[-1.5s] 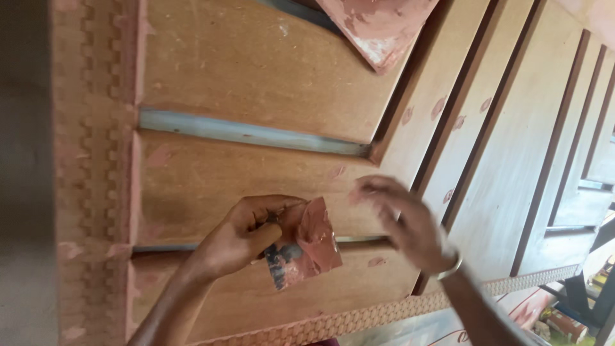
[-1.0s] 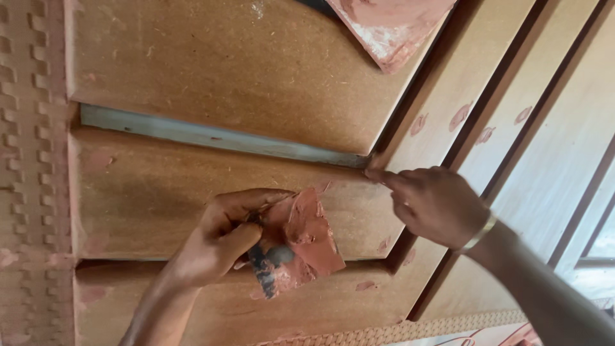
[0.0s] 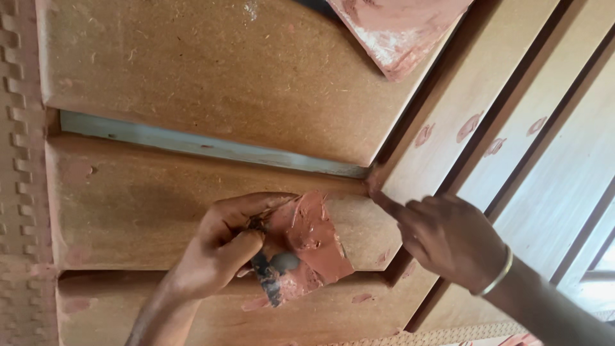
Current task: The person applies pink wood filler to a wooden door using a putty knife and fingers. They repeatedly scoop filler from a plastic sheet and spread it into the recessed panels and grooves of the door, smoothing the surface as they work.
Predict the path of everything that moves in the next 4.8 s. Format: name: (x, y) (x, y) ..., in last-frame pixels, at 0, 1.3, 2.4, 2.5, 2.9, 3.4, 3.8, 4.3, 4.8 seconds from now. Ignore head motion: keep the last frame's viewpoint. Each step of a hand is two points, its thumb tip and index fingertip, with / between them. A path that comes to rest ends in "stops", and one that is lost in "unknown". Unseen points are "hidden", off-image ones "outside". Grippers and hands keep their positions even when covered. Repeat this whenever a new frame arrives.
square metal putty knife coated in pink filler: (303, 249) (348, 311) (262, 308) (241, 301) (131, 285) (44, 212) (30, 168) (67, 167) (202, 228)
left hand: (257, 244)/(296, 208) (312, 286)/(346, 259) (216, 304)/(243, 262) (192, 299)/(217, 257) (68, 294)/(95, 241) outside outside outside/(10, 115) (141, 215)/(186, 171)
right hand: (404, 227)/(381, 194) (401, 299)/(387, 281) (326, 327)/(278, 344) (290, 297)/(252, 298) (123, 149)/(78, 115) (140, 135)/(60, 85) (130, 18)/outside (136, 22)/outside (368, 188)/(367, 153)

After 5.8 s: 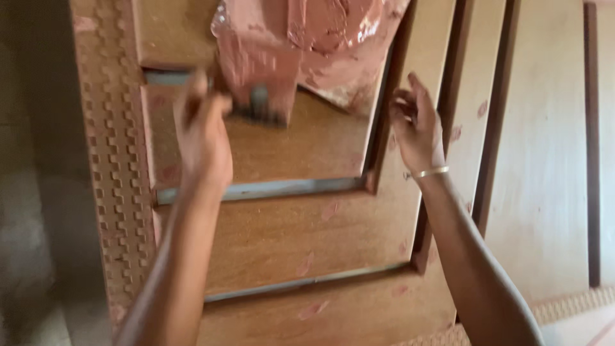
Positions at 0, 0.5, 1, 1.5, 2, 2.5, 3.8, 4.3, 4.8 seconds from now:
square metal putty knife coated in pink filler: (259, 82) outside (315, 43) (521, 217) (542, 241) (360, 187) (268, 192) (301, 221) (318, 212)
square board with mound of pink filler: (325, 38) (318, 16) (389, 43) (534, 207) (545, 199) stops
left hand: (221, 101)/(200, 72) outside (279, 29)/(294, 29) (491, 218)/(499, 193) (505, 233)/(511, 214) (329, 194)/(335, 172) (232, 202)/(238, 174) (274, 213)/(298, 183) (294, 201)/(319, 177)
right hand: (397, 111)/(413, 77) (390, 31)/(406, 18) (470, 60)/(481, 48) (595, 230)/(596, 221) (603, 227)/(609, 218) (387, 121)/(380, 99) (312, 123)/(267, 110) (364, 170)/(319, 175) (361, 180)/(331, 185)

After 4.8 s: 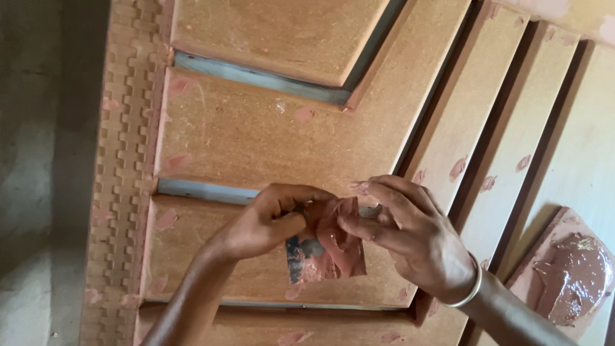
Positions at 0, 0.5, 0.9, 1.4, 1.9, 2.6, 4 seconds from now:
square metal putty knife coated in pink filler: (325, 241) (328, 148) (332, 165) (348, 184) (366, 190) (392, 128) (394, 126)
left hand: (302, 223)/(334, 202) (288, 145)/(309, 113) (295, 162)/(316, 131) (316, 178)/(336, 151) (336, 178)/(357, 153) (353, 126)/(376, 92) (362, 122)/(381, 90)
right hand: (380, 217)/(346, 217) (392, 111)/(369, 94) (413, 110)/(381, 101) (445, 127)/(405, 112) (446, 139)/(417, 130) (448, 20)/outside (480, 33)/outside

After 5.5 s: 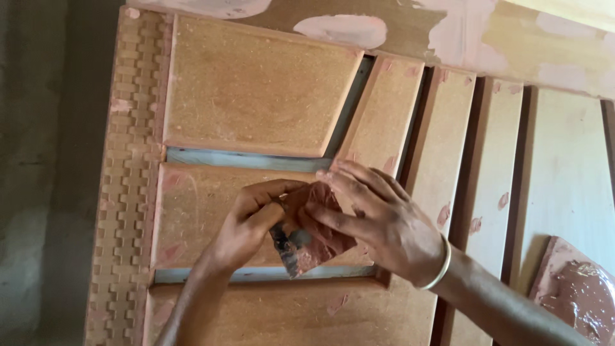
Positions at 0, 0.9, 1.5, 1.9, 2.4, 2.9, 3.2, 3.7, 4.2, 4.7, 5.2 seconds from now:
square metal putty knife coated in pink filler: (310, 231) (291, 209) (288, 204) (277, 209) (211, 227) (179, 219) (161, 216) (108, 186) (104, 166) (95, 126) (128, 136)
left hand: (282, 209)/(307, 195) (254, 209)/(272, 181) (249, 201)/(270, 172) (236, 208)/(254, 181) (165, 235)/(179, 199) (134, 227)/(150, 193) (118, 226)/(138, 190) (55, 199)/(73, 160) (52, 181)/(66, 144) (43, 143)/(58, 104) (83, 147)/(96, 112)
right hand: (353, 221)/(316, 211) (353, 148)/(318, 129) (361, 114)/(331, 102) (370, 107)/(342, 98) (274, 156)/(251, 134) (279, 161)/(249, 143) (220, 142)/(192, 125) (225, 150)/(187, 125) (218, 103)/(175, 80) (231, 70)/(193, 54) (234, 59)/(184, 19)

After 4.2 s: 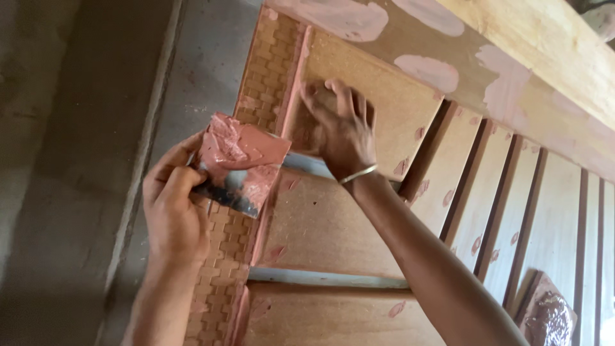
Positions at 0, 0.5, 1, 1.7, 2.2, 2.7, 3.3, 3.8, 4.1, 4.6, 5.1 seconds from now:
square metal putty knife coated in pink filler: (240, 164) (252, 128) (271, 140) (279, 152) (303, 226) outside outside outside outside (253, 305) (327, 108)
left hand: (194, 172)/(206, 136) (206, 136)/(220, 99) (231, 144)/(244, 111) (242, 156)/(252, 127) (271, 222)/(286, 204) outside/(348, 341) outside outside outside (222, 278)/(261, 259) (315, 68)/(342, 77)
right hand: (335, 121)/(305, 92) (348, 91)/(321, 70) (353, 83)/(324, 38) (395, 105)/(372, 72) (395, 131)/(377, 104) outside outside outside outside outside (268, 191)/(284, 170)

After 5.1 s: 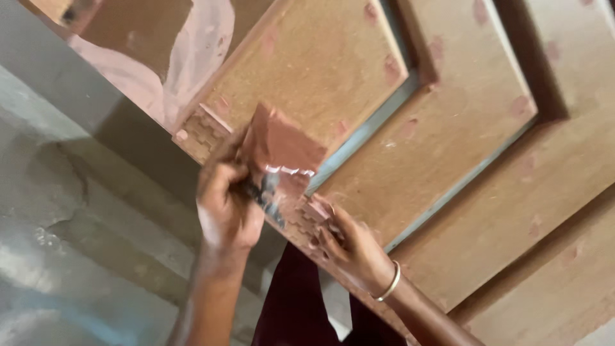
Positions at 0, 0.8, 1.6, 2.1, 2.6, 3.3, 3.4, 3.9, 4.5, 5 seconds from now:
square metal putty knife coated in pink filler: (279, 163) (264, 141) (264, 147) (263, 154) (271, 162) (357, 214) (364, 215) (366, 218) (362, 220) (361, 222)
left hand: (236, 168)/(256, 122) (221, 132)/(247, 104) (224, 136)/(249, 112) (219, 147)/(245, 117) (227, 155)/(254, 123) (324, 193)/(348, 166) (332, 197)/(354, 171) (334, 199)/(355, 174) (331, 202)/(348, 175) (329, 203)/(347, 177)
right hand: (323, 231)/(316, 200) (307, 217)/(309, 203) (317, 222)/(312, 219) (315, 221)/(316, 203) (372, 231)/(353, 215) (390, 287)/(380, 255) (389, 287)/(381, 259) (378, 285)/(380, 273) (390, 291)/(377, 264) (376, 287)/(381, 269)

